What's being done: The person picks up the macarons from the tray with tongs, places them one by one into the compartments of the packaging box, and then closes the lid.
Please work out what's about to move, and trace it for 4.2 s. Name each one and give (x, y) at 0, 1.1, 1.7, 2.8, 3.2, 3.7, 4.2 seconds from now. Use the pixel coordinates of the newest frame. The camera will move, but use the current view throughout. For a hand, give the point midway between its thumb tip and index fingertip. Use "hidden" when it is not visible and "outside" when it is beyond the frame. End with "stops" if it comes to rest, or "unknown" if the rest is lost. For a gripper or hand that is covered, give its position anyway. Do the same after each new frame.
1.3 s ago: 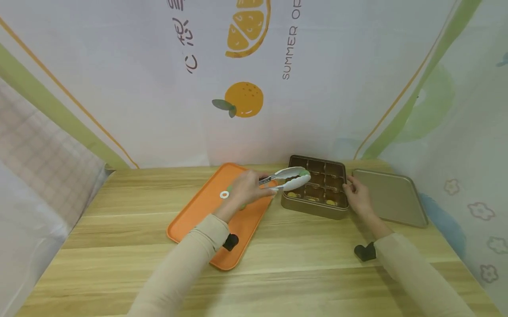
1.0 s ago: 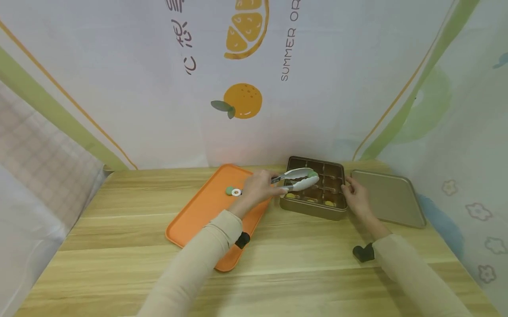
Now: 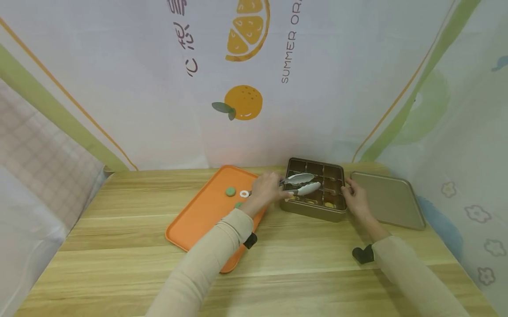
metal tongs with white tips: (284, 187) (210, 213) (202, 221) (203, 222) (205, 217) (224, 206) (249, 197)
green macaron: (238, 205) (238, 205) (238, 205) (239, 206) (243, 201) (261, 189) (285, 184)
left hand: (285, 188) (212, 213) (203, 222) (203, 227) (207, 220) (226, 207) (251, 200)

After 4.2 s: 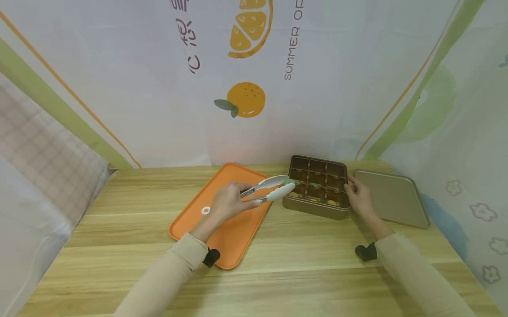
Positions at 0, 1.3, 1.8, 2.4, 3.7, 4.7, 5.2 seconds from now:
metal tongs with white tips: (252, 195) (302, 187) (306, 189) (304, 191) (229, 205) (197, 210) (197, 207)
green macaron: (287, 182) (334, 178) (336, 183) hidden (333, 189) stops
left hand: (253, 198) (302, 188) (305, 194) (303, 193) (230, 206) (197, 210) (196, 206)

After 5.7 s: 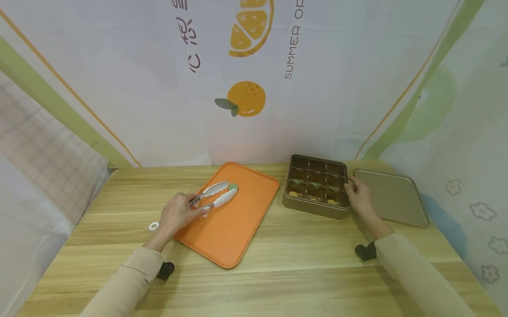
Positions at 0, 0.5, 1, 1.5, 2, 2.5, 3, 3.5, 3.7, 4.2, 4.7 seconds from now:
metal tongs with white tips: (198, 204) (200, 203) (200, 203) (205, 201) (221, 189) (248, 178) (268, 172) (274, 170) (276, 170) stops
green macaron: (233, 188) (233, 187) (233, 187) (237, 184) (254, 172) (279, 162) (296, 158) (302, 159) stops
left hand: (198, 204) (200, 203) (201, 203) (205, 201) (222, 190) (251, 179) (270, 172) (274, 176) stops

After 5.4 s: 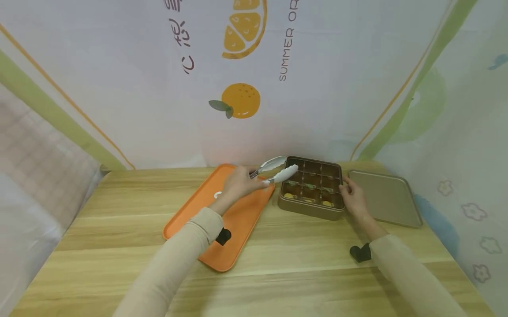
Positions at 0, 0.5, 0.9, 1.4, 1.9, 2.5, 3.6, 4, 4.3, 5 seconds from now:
metal tongs with white tips: (257, 179) (201, 190) (158, 203) (141, 208) (140, 209) (140, 209) (141, 213) stops
left hand: (259, 183) (203, 187) (159, 199) (142, 206) (138, 208) (139, 209) (263, 182) (338, 200) (355, 205) (356, 201)
right hand: (339, 181) (339, 181) (339, 181) (339, 181) (339, 181) (339, 181) (380, 185) (417, 201) (422, 209) (417, 214)

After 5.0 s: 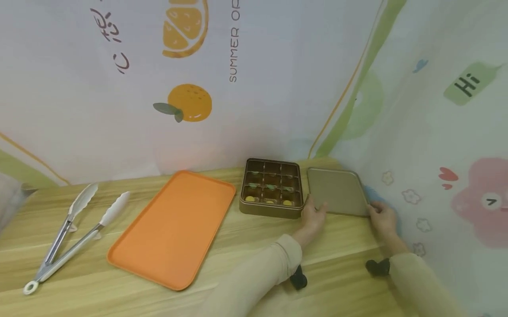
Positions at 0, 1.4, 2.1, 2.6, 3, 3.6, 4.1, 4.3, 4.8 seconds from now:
square gold metal lid: (337, 192) (339, 197) (346, 202) (345, 195) (337, 186) (319, 181) (299, 192) (292, 192) (281, 193)
left hand: (314, 198) (314, 205) (318, 214) (315, 210) (302, 201) (274, 188) (254, 183) (249, 182) (242, 179)
right hand: (367, 205) (372, 210) (378, 215) (371, 213) (363, 201) (344, 193) (325, 193) (322, 194) (314, 194)

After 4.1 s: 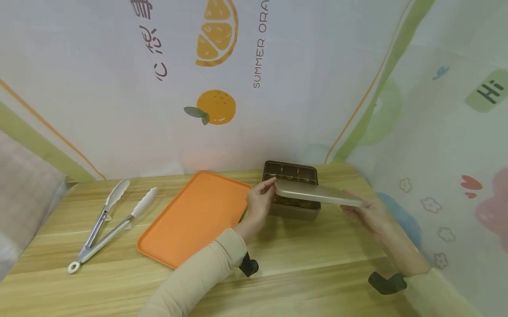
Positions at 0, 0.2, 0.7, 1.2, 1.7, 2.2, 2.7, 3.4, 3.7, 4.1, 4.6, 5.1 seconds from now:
square gold metal lid: (317, 193) (310, 193) (299, 192) (297, 193) (295, 188) (291, 179) (291, 180) stops
left hand: (272, 183) (268, 182) (261, 179) (258, 180) (260, 180) (261, 170) stops
right hand: (342, 195) (339, 196) (331, 196) (327, 196) (324, 187) (314, 183) stops

